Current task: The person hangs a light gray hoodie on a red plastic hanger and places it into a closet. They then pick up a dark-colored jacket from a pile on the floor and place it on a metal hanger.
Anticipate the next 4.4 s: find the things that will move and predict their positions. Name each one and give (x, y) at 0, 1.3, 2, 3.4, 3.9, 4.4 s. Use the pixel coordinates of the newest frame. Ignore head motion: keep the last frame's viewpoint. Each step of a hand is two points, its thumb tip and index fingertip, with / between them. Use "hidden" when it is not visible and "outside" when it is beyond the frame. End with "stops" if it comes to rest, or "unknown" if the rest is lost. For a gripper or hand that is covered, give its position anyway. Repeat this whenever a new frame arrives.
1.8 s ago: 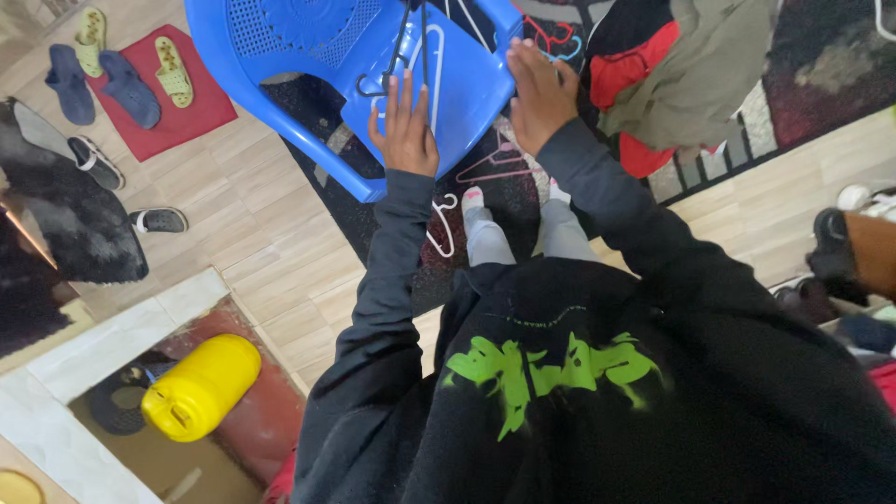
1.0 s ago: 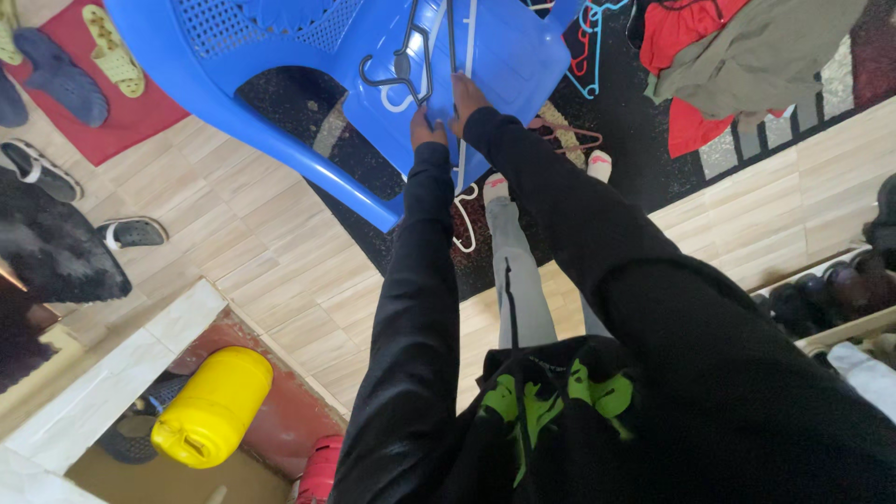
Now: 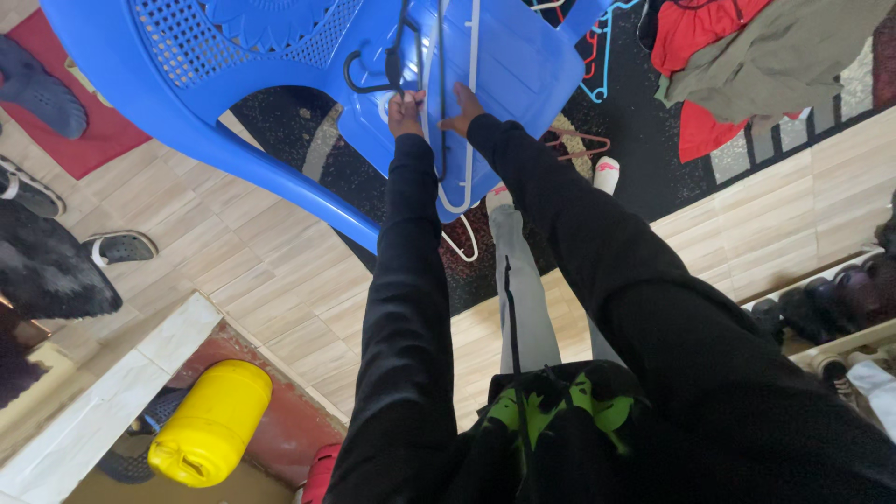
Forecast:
dark gray hanger: (421, 70) outside outside outside outside outside
olive green jacket: (781, 59) (781, 59) (781, 59) (781, 59) (781, 59) (756, 91)
left hand: (406, 72)/(411, 72) (668, 198)/(686, 191) (873, 262)/(892, 243) outside (838, 84)/(850, 71) (833, 89)/(851, 63)
right hand: (419, 120)/(445, 61) (651, 224)/(825, 142) outside outside outside (861, 110)/outside

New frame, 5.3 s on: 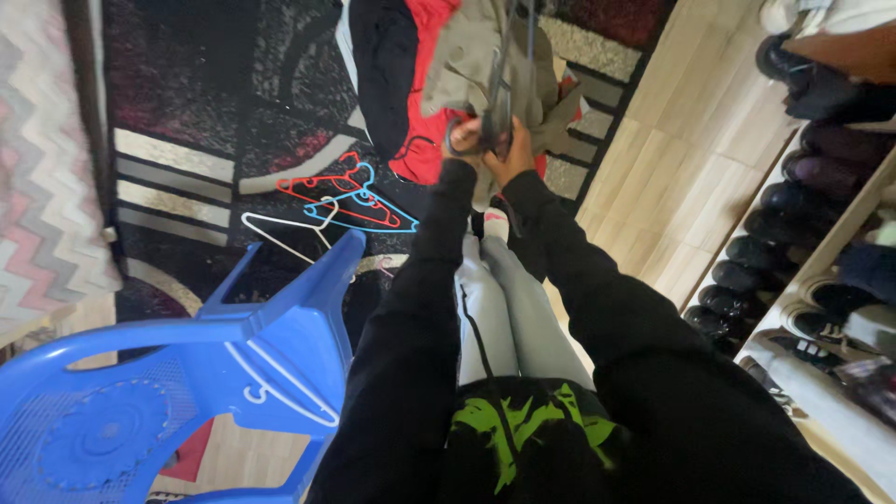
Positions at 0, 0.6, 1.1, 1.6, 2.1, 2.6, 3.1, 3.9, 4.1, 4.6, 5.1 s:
dark gray hanger: (504, 112) (562, 175) (587, 261) (589, 378) (601, 299) (564, 428) (677, 400) (626, 385) (635, 384) (735, 462) outside
olive green jacket: (490, 77) (521, 174) (537, 381) (536, 453) (527, 430) (570, 487) (592, 483) (555, 485) (552, 479) (504, 397) (429, 379)
left hand: (485, 104)/(489, 90) (532, 209)/(538, 196) (549, 343)/(550, 320) (525, 385)/(525, 363) (521, 454)/(504, 434) (540, 443)/(543, 420) (563, 451)/(585, 444) (536, 481)/(548, 461) (518, 473)/(526, 456) (435, 365)/(434, 340) (306, 365)/(280, 319)
right hand: (485, 151)/(513, 112) (536, 213)/(560, 183) (578, 316)/(587, 277) (552, 417)/(581, 371) (610, 315)/(625, 307) (604, 428)/(619, 446) (673, 406)/(739, 440) (620, 391)/(679, 419) (601, 392)/(700, 403) (674, 480)/(728, 440) outside

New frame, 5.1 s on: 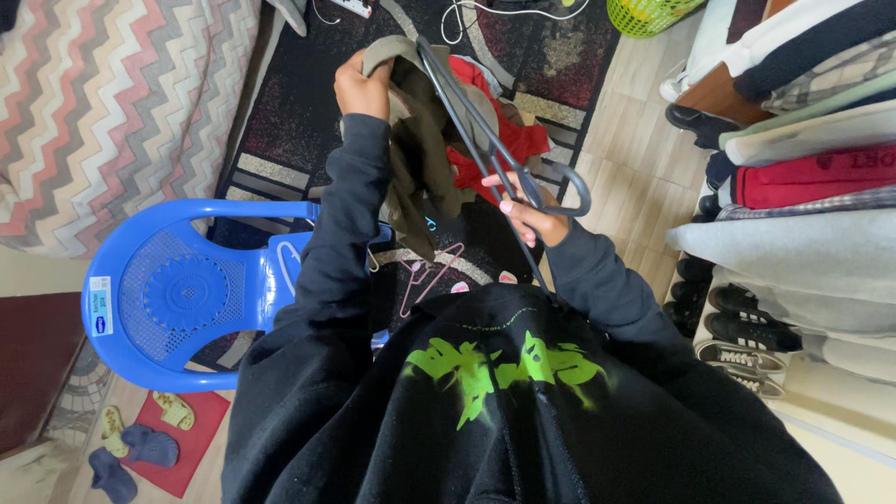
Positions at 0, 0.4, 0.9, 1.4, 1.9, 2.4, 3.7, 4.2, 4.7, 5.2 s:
dark gray hanger: (507, 171) (514, 172) (538, 160) (537, 167) (516, 144) (513, 112) (634, 80) (587, 108) (567, 112) (577, 94)
olive green jacket: (417, 133) (413, 121) (432, 126) (452, 126) (454, 114) (470, 106) (590, 108) (569, 142) (490, 149) (514, 149)
left hand: (387, 58)/(384, 48) (369, 33)/(364, 22) (421, 49)/(419, 37) (423, 45)/(426, 18) (473, 67)/(481, 48) (473, 70)/(476, 40) (481, 134)/(489, 116) (517, 109)/(516, 91) (533, 121)/(528, 98) (459, 160)/(437, 117)
right hand: (507, 203)/(489, 180) (514, 203)/(491, 191) (538, 174)/(518, 169) (541, 186)/(524, 185) (503, 135)/(496, 141) (499, 93)/(502, 100) (643, 45)/(633, 39) (561, 104)/(581, 93) (531, 121)/(532, 111) (528, 103)/(534, 93)

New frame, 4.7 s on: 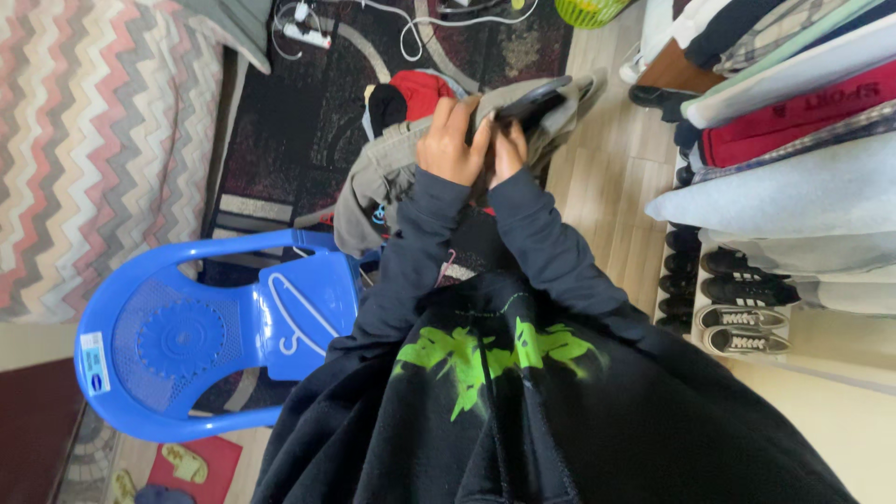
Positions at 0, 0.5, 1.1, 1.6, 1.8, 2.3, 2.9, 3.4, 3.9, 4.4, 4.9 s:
dark gray hanger: (525, 108) (529, 89) (540, 95) (551, 100) (550, 103) (644, 66) (654, 49) (535, 100) (500, 125) (486, 137) (495, 158)
olive green jacket: (455, 154) (476, 150) (481, 145) (484, 157) (487, 158) (526, 131) (545, 114) (528, 142) (494, 160) (471, 171) (495, 195)
left hand: (488, 121)/(479, 100) (423, 169)/(395, 130) (403, 177)/(396, 172) (377, 196)/(368, 189) (371, 199)/(368, 187) (364, 220)/(368, 203) (416, 159)/(390, 123) (471, 139)/(449, 125) (434, 159)/(416, 152) (427, 174)/(410, 160) (471, 175)/(463, 144)
right hand: (492, 122)/(492, 112) (483, 104)/(488, 94) (502, 109)/(506, 98) (513, 114)/(517, 106) (514, 115)/(519, 106) (596, 71)/(597, 57) (596, 51)/(603, 38) (505, 125)/(508, 106) (542, 137)/(559, 103) (496, 110)/(506, 111) (484, 122)/(496, 128)

